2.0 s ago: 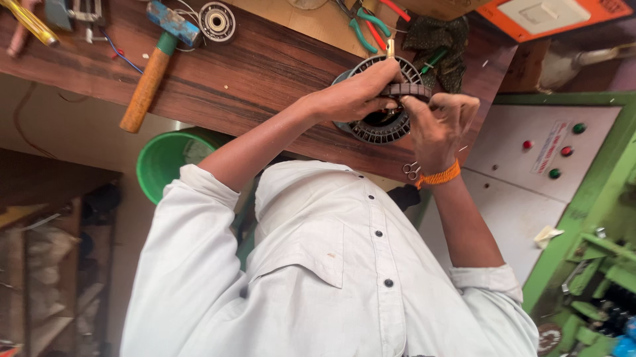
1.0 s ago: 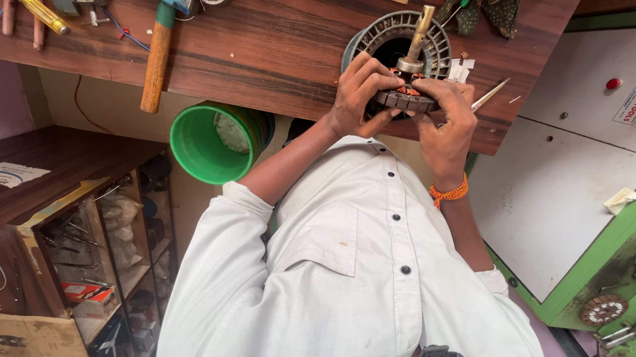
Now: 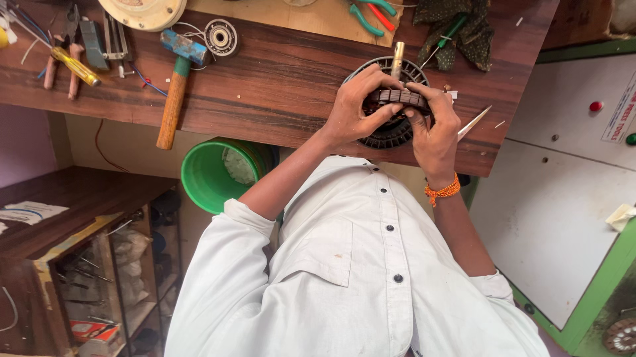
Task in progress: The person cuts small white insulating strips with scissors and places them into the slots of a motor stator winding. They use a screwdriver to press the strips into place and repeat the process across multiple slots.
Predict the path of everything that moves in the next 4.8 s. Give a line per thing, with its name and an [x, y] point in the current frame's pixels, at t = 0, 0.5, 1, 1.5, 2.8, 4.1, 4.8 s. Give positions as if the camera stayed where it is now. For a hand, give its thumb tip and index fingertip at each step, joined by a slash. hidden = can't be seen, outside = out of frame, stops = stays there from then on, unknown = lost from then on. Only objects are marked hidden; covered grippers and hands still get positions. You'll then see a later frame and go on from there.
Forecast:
green-handled screwdriver: [444, 41] [444, 41] [444, 41] [444, 41] [462, 29] [479, 113] [455, 104]
left hand: [399, 107]/[397, 87] [396, 112]/[397, 81] [392, 118]/[397, 92] [393, 118]/[395, 90] [399, 118]/[400, 89] stops
right hand: [401, 105]/[412, 85] [408, 115]/[408, 106] [404, 118]/[404, 110] [465, 97]/[458, 78] [477, 20]/[487, 15] [478, 116]/[534, 73] [443, 110]/[481, 79]

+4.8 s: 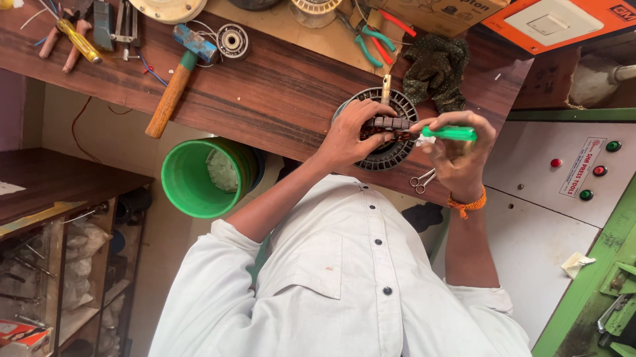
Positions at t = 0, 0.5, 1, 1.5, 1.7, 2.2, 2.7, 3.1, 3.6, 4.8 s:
copper-wound motor stator with shaft: [388, 123] [382, 128] [390, 134] [383, 151] [385, 153] [387, 152] [390, 128] [374, 135] [388, 134] [383, 122]
green-handled screwdriver: [437, 133] [422, 133] [464, 160] [432, 180] [428, 181] [428, 158] [455, 144] [467, 141] [514, 139] [419, 148]
left hand: [386, 139]/[391, 115] [386, 140]/[390, 118] [394, 149]/[386, 127] [386, 173]/[381, 160] [387, 173]/[382, 158] [388, 168]/[382, 153] [384, 137]/[395, 116] [370, 142]/[391, 129] [393, 174]/[398, 104] [379, 134]/[393, 109]
right hand: [425, 140]/[462, 115] [419, 141]/[444, 113] [457, 168]/[515, 145] [427, 184]/[456, 176] [421, 183]/[442, 180] [425, 162]/[450, 140] [449, 143]/[476, 123] [468, 148]/[491, 124] [522, 149]/[539, 132] [407, 144]/[420, 138]

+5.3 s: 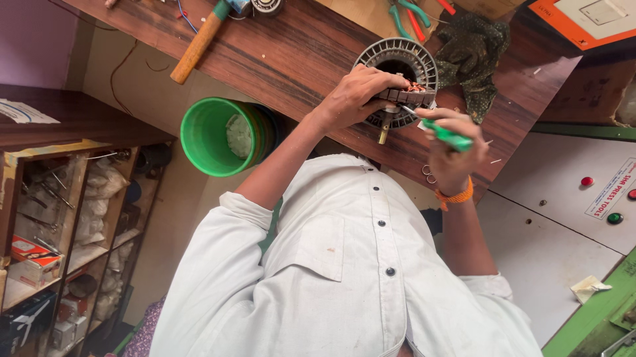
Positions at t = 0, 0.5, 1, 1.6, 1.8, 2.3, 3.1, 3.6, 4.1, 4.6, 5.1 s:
copper-wound motor stator with shaft: [402, 95] [403, 98] [410, 106] [403, 100] [402, 101] [402, 108] [414, 98] [412, 75] stops
green-handled screwdriver: [439, 131] [442, 121] [426, 153] [466, 82] [453, 58] [462, 54] stops
steel scissors: [430, 173] [430, 173] [430, 173] [430, 173] [430, 173] [430, 173] [430, 173] [430, 173] [430, 173] [452, 152] [452, 157]
left hand: [393, 108]/[407, 84] [393, 112]/[418, 84] [395, 111]/[422, 95] [395, 116]/[406, 87] [386, 115]/[405, 87] [385, 118]/[408, 98] [402, 113]/[416, 87] [382, 108]/[377, 57] [400, 120]/[414, 115] [433, 171]/[452, 151] [432, 159]/[432, 144]
right hand: [429, 124]/[442, 121] [433, 120]/[447, 111] [415, 146]/[423, 143] [476, 64]/[476, 57] [471, 65]/[471, 51] [405, 123]/[418, 90] [436, 127]/[455, 111] [416, 140]/[421, 128] [417, 146]/[421, 139] [445, 162]/[446, 166] [448, 158]/[453, 170]

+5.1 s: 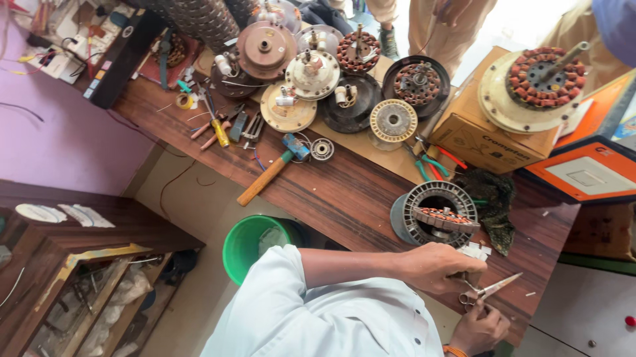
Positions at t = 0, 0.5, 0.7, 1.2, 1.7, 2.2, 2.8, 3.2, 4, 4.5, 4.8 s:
steel scissors: [486, 293] [479, 287] [474, 283] [501, 316] [597, 333] [570, 339] [529, 342] [508, 314] outside outside outside
small white insulating strip: hidden [457, 241] [447, 246] [477, 287] [511, 334] [503, 325] [462, 296] [450, 277] [391, 270] [435, 270] [463, 270]
left hand: [469, 295]/[468, 281] [459, 252]/[472, 246] [445, 257]/[462, 247] [442, 297]/[466, 296] [511, 332]/[524, 330] [499, 313]/[504, 313] [462, 293]/[463, 291] [448, 267]/[449, 268] [392, 269]/[396, 269] [399, 241]/[400, 240] [455, 268]/[463, 258]
right hand: [478, 291]/[486, 304] [466, 294]/[476, 301] [473, 296]/[482, 298] [482, 300]/[499, 292] [532, 320]/[530, 309] [489, 353]/[487, 331] outside/[455, 334] [467, 322]/[467, 296] [584, 355]/[544, 309] [581, 334]/[530, 295] [581, 356]/[531, 310]

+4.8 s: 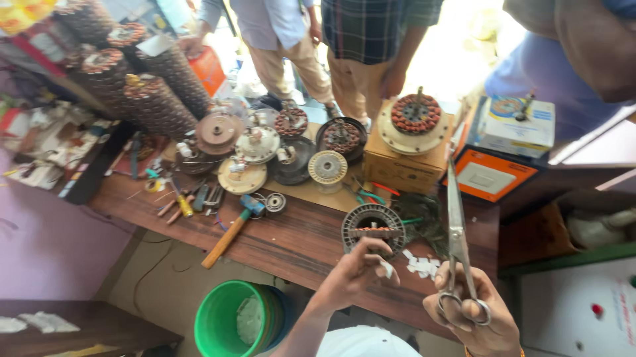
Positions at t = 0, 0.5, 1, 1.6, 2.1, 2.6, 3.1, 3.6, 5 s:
steel scissors: [458, 241] [510, 267] [522, 292] [421, 314] [424, 315] [429, 319] [425, 323] [500, 308] [478, 264]
small white insulating strip: [388, 268] [355, 235] [413, 264] [409, 270] [409, 271] [416, 276] [414, 278] [408, 283] hidden
left hand: [382, 268]/[385, 257] [352, 234]/[354, 232] [407, 263]/[412, 257] [407, 263]/[410, 266] [406, 263]/[409, 266] [416, 267]/[416, 271] [413, 269]/[412, 274] [414, 282]/[420, 283] [402, 271]/[409, 263]
right hand: [471, 304]/[437, 282] [508, 322]/[485, 302] [519, 344]/[490, 316] outside/[395, 335] outside/[402, 344] outside/[406, 347] outside [451, 338]/[445, 311] [426, 277]/[432, 260]

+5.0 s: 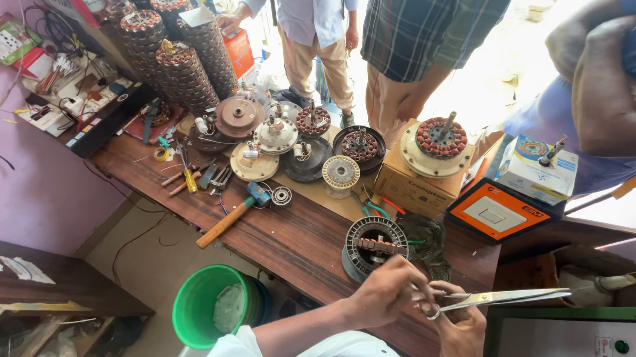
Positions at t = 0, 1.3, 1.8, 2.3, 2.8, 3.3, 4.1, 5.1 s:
steel scissors: [479, 298] [476, 261] [476, 299] [433, 333] [415, 340] [415, 338] [412, 338] [471, 339]
small white insulating strip: hidden [397, 276] [427, 299] [428, 294] [419, 298] [418, 297] [415, 293] [410, 278]
left hand: [407, 291]/[419, 285] [390, 273]/[388, 272] [426, 297]/[429, 292] [427, 290]/[429, 284] [419, 292]/[419, 290] [419, 291]/[419, 290] [416, 286]/[416, 287] [407, 278]/[417, 275]
right hand: [424, 301]/[432, 285] [453, 309]/[442, 288] [451, 344]/[441, 324] outside/[393, 349] outside/[384, 356] outside outside outside/[423, 336]

